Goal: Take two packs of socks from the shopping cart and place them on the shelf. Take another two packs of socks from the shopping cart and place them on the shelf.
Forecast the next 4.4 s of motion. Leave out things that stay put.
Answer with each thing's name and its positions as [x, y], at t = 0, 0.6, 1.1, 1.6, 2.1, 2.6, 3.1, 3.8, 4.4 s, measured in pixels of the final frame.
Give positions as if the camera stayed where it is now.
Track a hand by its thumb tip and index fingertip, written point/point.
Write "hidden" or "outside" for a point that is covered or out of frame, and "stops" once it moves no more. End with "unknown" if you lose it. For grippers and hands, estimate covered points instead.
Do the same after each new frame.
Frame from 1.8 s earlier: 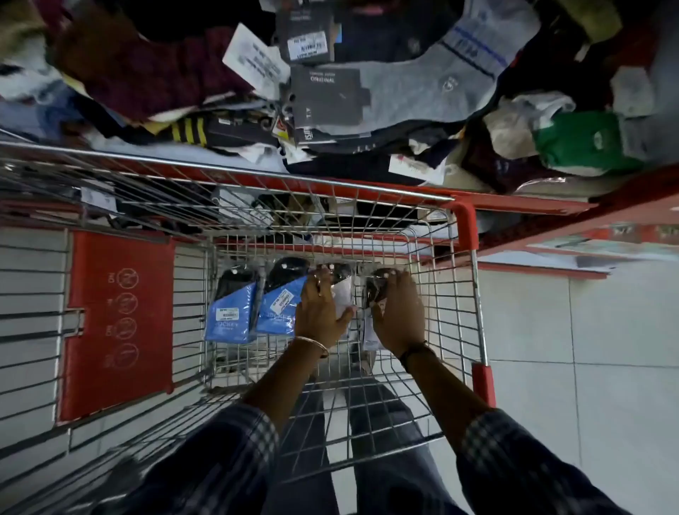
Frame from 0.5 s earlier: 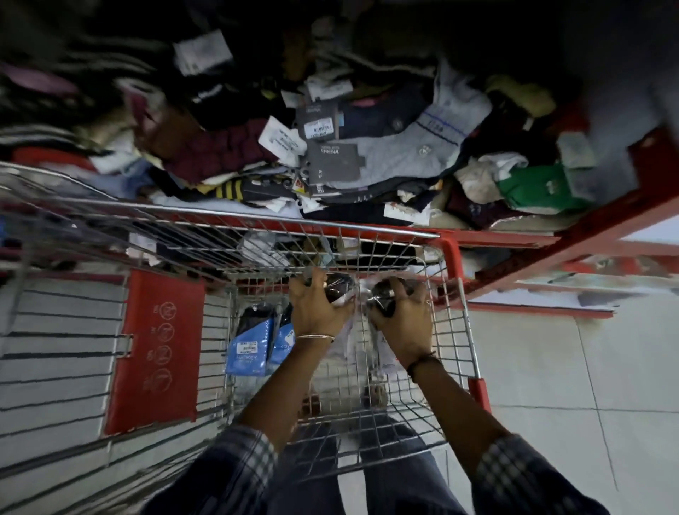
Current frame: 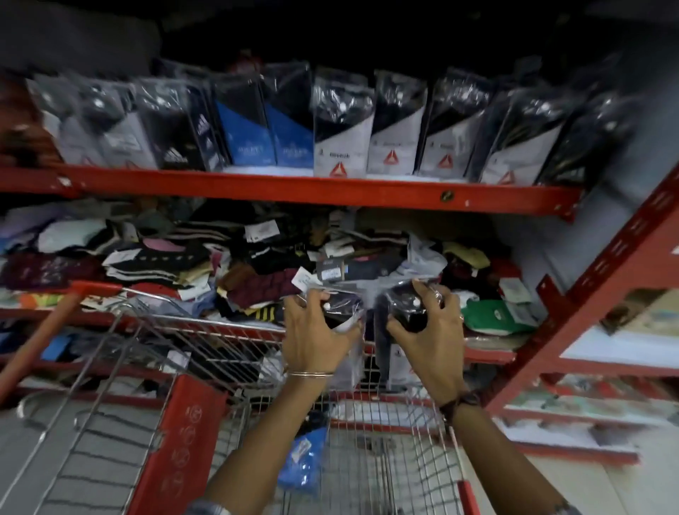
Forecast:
grey and black Reebok sock pack: [339, 332] [373, 151] [397, 128] [399, 137] stops
grey and black Reebok sock pack: [405, 332] [484, 140] [490, 117] [460, 134] [458, 141] stops
blue and black Jockey sock pack: [261, 454] [261, 454] [261, 454] [261, 454] [261, 454] [261, 454] [260, 452] [273, 468] [268, 455]
blue and black Jockey sock pack: [304, 453] [304, 453] [304, 453] [304, 453] [304, 453] [304, 453] [296, 442] [315, 468] [318, 458]
left hand: [361, 327]/[326, 301] [418, 154]/[354, 132] [439, 128]/[387, 106] [400, 166]/[395, 117] [411, 180]/[404, 143] [326, 294]/[325, 275] [269, 407]/[266, 399] [282, 444]/[268, 423] [277, 438]/[265, 414]
right hand: [391, 318]/[415, 281] [467, 125]/[521, 76] [467, 105]/[515, 70] [440, 135]/[473, 102] [432, 182]/[440, 150] [360, 292]/[374, 268] [297, 409]/[312, 391] [293, 440]/[317, 412] [294, 437]/[310, 408]

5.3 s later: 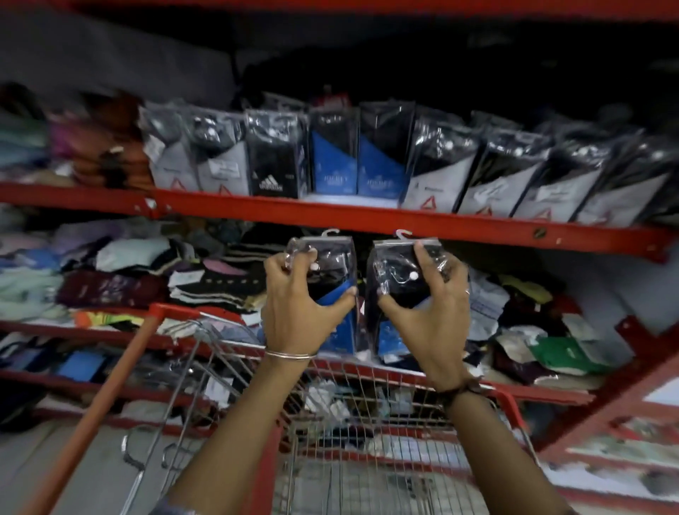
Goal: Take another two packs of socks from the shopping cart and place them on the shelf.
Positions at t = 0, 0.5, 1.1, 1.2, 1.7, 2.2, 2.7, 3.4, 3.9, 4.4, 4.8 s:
blue and black Jockey sock pack: [325, 294] [319, 151] [327, 145] [326, 145] [329, 154] [325, 154] stops
blue and black Jockey sock pack: [403, 297] [399, 123] [383, 121] [384, 123] [382, 135] [380, 132] [376, 138] [384, 144] [384, 147] [388, 151] [386, 157]
left hand: [354, 289]/[317, 255] [343, 148]/[300, 122] [359, 150]/[322, 121] [357, 150]/[320, 121] [346, 160]/[325, 132] [380, 201]/[357, 138] [392, 205]/[380, 137] [392, 209]/[375, 144] [391, 211]/[379, 146] [383, 209]/[375, 171] [394, 216]/[371, 186]
right hand: [381, 293]/[417, 242] [387, 137]/[440, 92] [372, 125]/[411, 91] [373, 123]/[412, 92] [367, 136]/[408, 102] [372, 137]/[400, 97] [419, 121]/[426, 90] [441, 152]/[437, 108] [443, 154]/[438, 113] [443, 155]/[437, 112] [433, 173]/[430, 127]

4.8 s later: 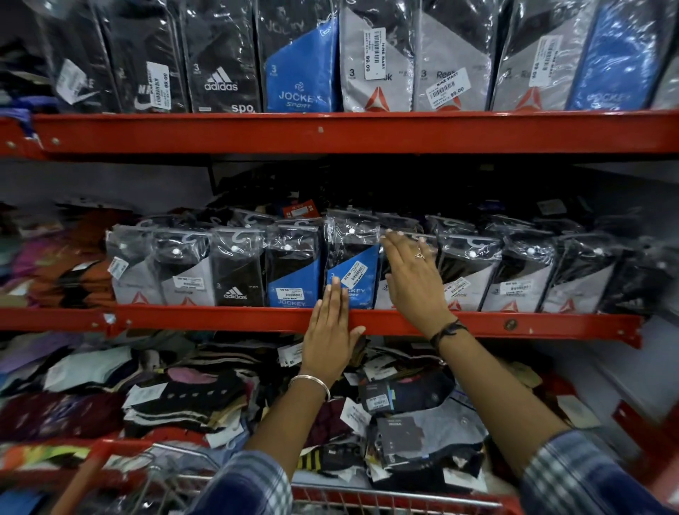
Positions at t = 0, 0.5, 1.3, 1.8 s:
left hand: [363, 322]/[338, 291] [328, 310]/[316, 279] [331, 305]/[315, 271] [478, 300]/[477, 262]
right hand: [396, 278]/[387, 238] [348, 304]/[344, 269] [362, 304]/[361, 274] [503, 290]/[520, 252]

